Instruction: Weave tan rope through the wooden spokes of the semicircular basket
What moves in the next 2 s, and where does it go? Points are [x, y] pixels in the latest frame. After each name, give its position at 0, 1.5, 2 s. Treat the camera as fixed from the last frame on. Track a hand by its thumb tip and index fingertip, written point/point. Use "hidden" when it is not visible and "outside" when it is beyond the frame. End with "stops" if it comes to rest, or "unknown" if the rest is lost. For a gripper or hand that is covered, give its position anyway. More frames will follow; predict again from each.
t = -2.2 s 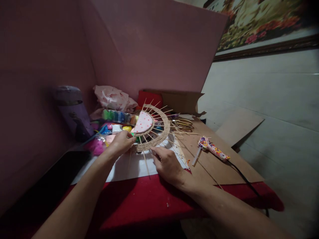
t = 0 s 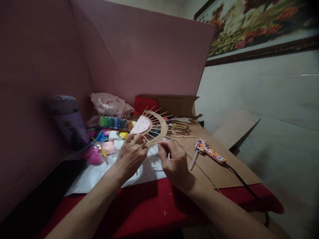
right hand: [161, 148]/[158, 146] [160, 151]/[157, 153] [160, 151]/[158, 153]

